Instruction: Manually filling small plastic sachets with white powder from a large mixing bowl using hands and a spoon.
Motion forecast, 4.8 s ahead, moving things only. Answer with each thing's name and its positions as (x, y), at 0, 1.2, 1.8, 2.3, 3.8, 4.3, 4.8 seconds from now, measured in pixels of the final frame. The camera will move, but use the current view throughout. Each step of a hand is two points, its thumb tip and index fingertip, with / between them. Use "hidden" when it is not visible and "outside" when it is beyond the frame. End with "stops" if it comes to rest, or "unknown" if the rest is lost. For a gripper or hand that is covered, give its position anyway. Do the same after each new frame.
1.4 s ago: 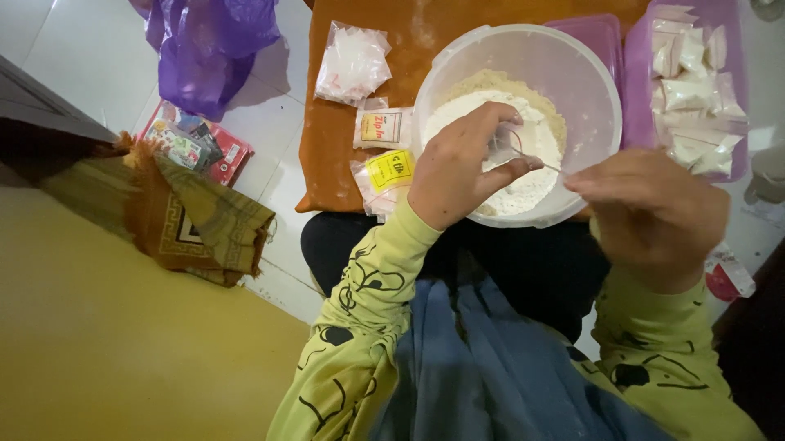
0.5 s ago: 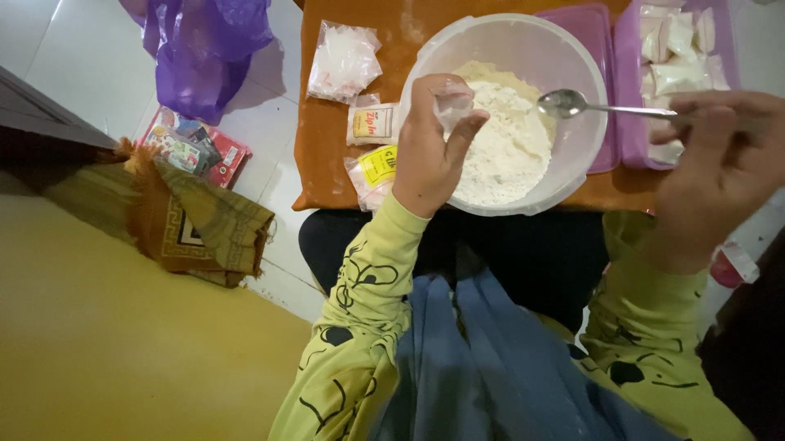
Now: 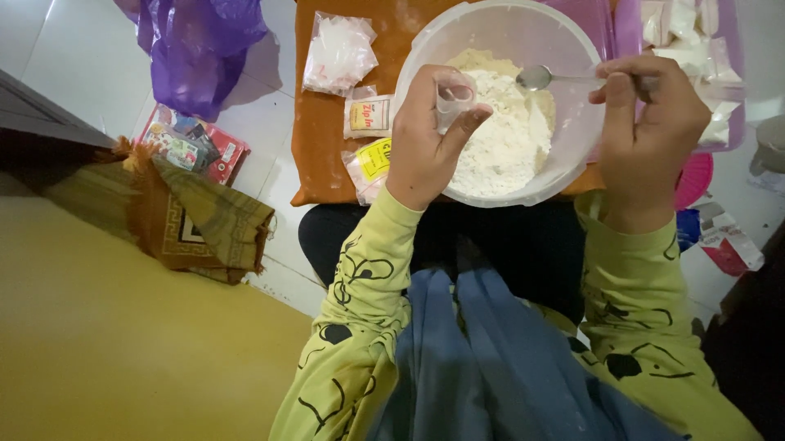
long metal spoon: (581, 80) (619, 98) (550, 146) (657, 97) (639, 87) (606, 115) (622, 122)
small clear zip sachet: (453, 104) (491, 114) (487, 121) (473, 119) (485, 120) (490, 121) (483, 121)
left hand: (491, 109)/(466, 89) (515, 136)/(480, 106) (515, 138)/(485, 110) (505, 130)/(483, 103) (518, 138)/(489, 114) (517, 141)/(485, 110) (511, 138)/(490, 115)
right hand: (614, 75)/(611, 68) (765, 82)/(733, 81) (619, 161)/(604, 175) (773, 137)/(748, 121) (779, 74)/(750, 73) (743, 104)/(708, 101) (751, 173)/(724, 165)

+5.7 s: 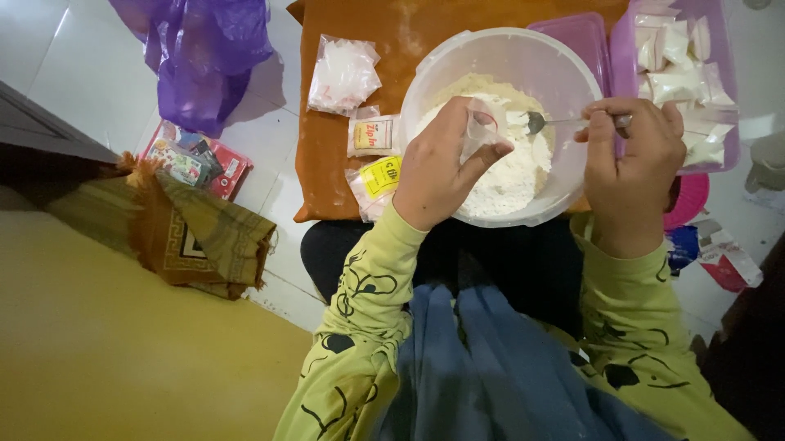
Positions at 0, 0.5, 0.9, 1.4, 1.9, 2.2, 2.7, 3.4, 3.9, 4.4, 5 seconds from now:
long metal spoon: (572, 121) (620, 112) (640, 106) (614, 128) (561, 147) (659, 113) (630, 119) (575, 144) (596, 131) (638, 112) (559, 153)
small clear zip sachet: (481, 130) (483, 131) (493, 132) (496, 134) (483, 133) (469, 126) (452, 125) (463, 124) (474, 124) (490, 131) (488, 132)
left hand: (511, 148)/(488, 121) (515, 152)/(490, 123) (519, 153)/(486, 118) (519, 156)/(486, 124) (511, 146)/(485, 117) (499, 136)/(481, 100) (496, 143)/(457, 92) (498, 139)/(477, 112) (510, 143)/(487, 115) (520, 150)/(488, 116) (516, 150)/(489, 113)
right hand: (600, 115)/(591, 115) (697, 99)/(684, 94) (762, 101)/(740, 98) (728, 109)/(714, 111) (625, 201)/(653, 196) (779, 170)/(765, 149) (720, 137)/(711, 126) (626, 139)/(618, 131) (668, 119)/(654, 117) (768, 111)/(754, 94) (648, 171)/(640, 184)

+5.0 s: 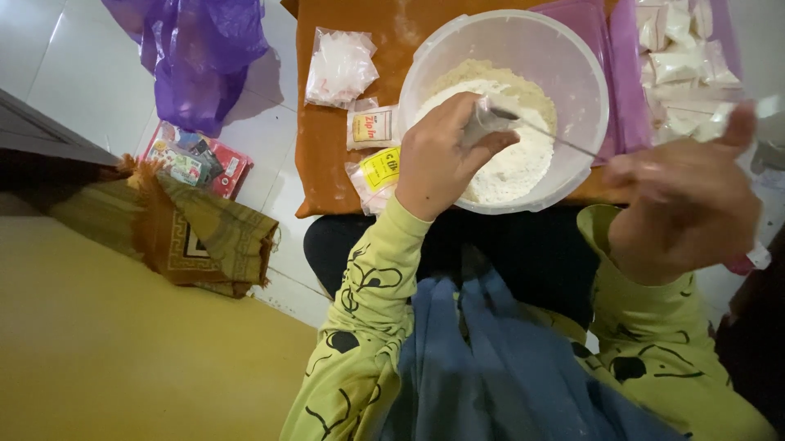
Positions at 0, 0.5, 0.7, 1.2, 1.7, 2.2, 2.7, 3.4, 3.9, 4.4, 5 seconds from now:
long metal spoon: (559, 140) (598, 114) (580, 119) (594, 116) (644, 91) (566, 141) (639, 108) (566, 128) (623, 102) (635, 101) (552, 142)
small clear zip sachet: (486, 121) (469, 112) (470, 113) (475, 117) (489, 123) (488, 126) (478, 119) (465, 118) (475, 118) (487, 120) (487, 120)
left hand: (515, 139)/(486, 102) (500, 125)/(479, 102) (502, 126)/(478, 106) (510, 132)/(484, 108) (520, 140)/(485, 109) (521, 143)/(485, 115) (505, 129)/(486, 106) (506, 134)/(473, 98) (513, 137)/(485, 102) stops
right hand: (653, 156)/(644, 170) (653, 109)/(645, 104) (630, 108)/(620, 107) (660, 95)/(648, 96) (775, 94)/(748, 78) (642, 164)/(658, 165) (773, 146)/(730, 119) (607, 113)/(598, 114) (713, 90)/(699, 88) (784, 106)/(754, 92) (639, 155)/(625, 175)

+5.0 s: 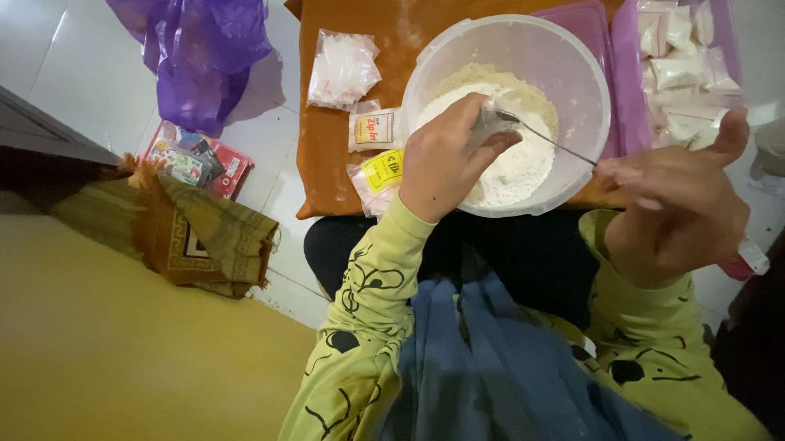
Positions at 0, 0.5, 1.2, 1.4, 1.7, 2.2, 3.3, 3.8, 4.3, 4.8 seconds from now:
long metal spoon: (554, 143) (618, 114) (577, 125) (606, 110) (640, 99) (565, 140) (579, 124) (636, 98) (610, 119) (639, 115)
small clear zip sachet: (489, 121) (476, 117) (469, 118) (477, 119) (486, 120) (492, 124) (474, 119) (482, 121) stops
right hand: (642, 157)/(628, 177) (716, 111)/(702, 102) (629, 108)/(619, 106) (691, 92)/(672, 94) (767, 93)/(742, 85) (646, 156)/(632, 156) (625, 108)/(613, 105) (751, 90)/(728, 85) (754, 126)/(712, 129) (762, 184)/(751, 162)

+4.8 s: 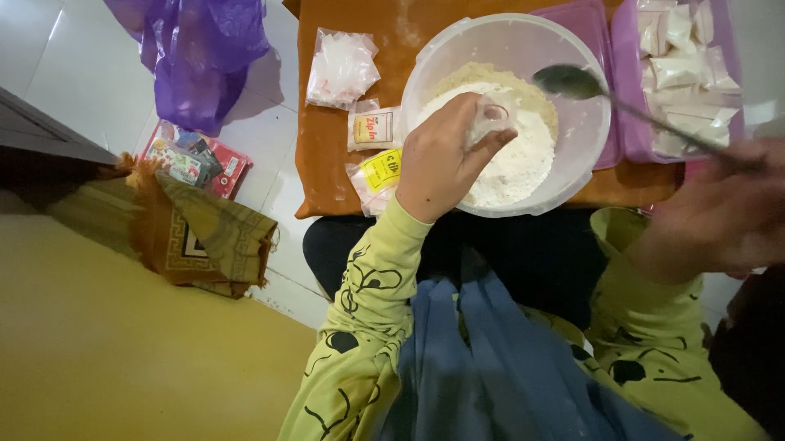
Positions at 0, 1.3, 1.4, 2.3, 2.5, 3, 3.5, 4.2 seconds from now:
long metal spoon: (640, 115) (638, 100) (645, 96) (599, 131) (613, 118) (576, 122) (600, 112) (617, 119)
small clear zip sachet: (487, 121) (483, 122) (486, 122) (483, 123) (457, 122) (454, 124) (463, 123) (493, 123)
left hand: (516, 134)/(493, 115) (518, 140)/(488, 111) (519, 139)/(489, 109) (513, 133)/(491, 113) (492, 131)/(466, 104) (493, 132)/(463, 106) (502, 137)/(471, 106) (520, 142)/(488, 108)
right hand: (764, 184)/(752, 162) (752, 90)/(727, 87) (771, 92)/(744, 89) (739, 205)/(711, 202) (701, 121)/(676, 113) (618, 109)/(615, 108) (673, 92)/(654, 94) (774, 131)/(735, 122)

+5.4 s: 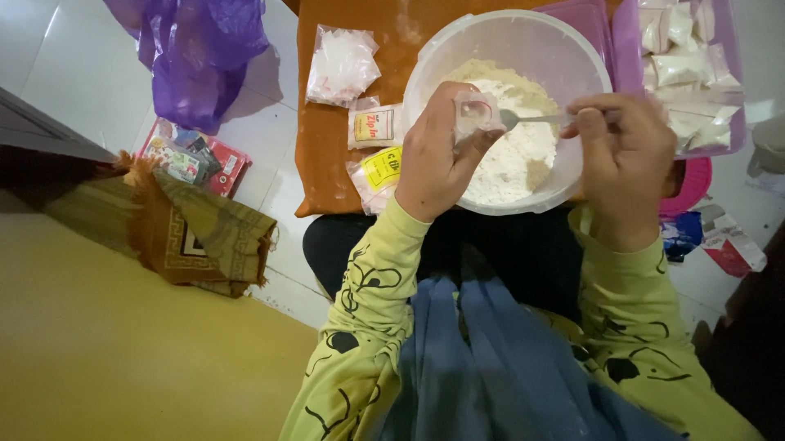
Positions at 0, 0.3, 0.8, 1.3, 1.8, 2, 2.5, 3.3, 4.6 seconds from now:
long metal spoon: (549, 119) (579, 111) (638, 96) (647, 92) (555, 143) (569, 145) (595, 122) (638, 96) (585, 102)
left hand: (502, 131)/(477, 95) (506, 132)/(483, 100) (511, 131)/(489, 102) (515, 134)/(491, 96) (516, 138)/(490, 104) (512, 130)/(490, 102) (505, 128)/(477, 104) (515, 136)/(490, 116) (515, 134)/(488, 116)
right hand: (581, 112)/(577, 107) (621, 96)/(614, 97) (721, 90)/(705, 88) (774, 95)/(747, 90) (633, 155)/(627, 158) (658, 189)/(670, 196) (648, 114)/(636, 107) (771, 99)/(743, 89) (628, 92)/(620, 91)

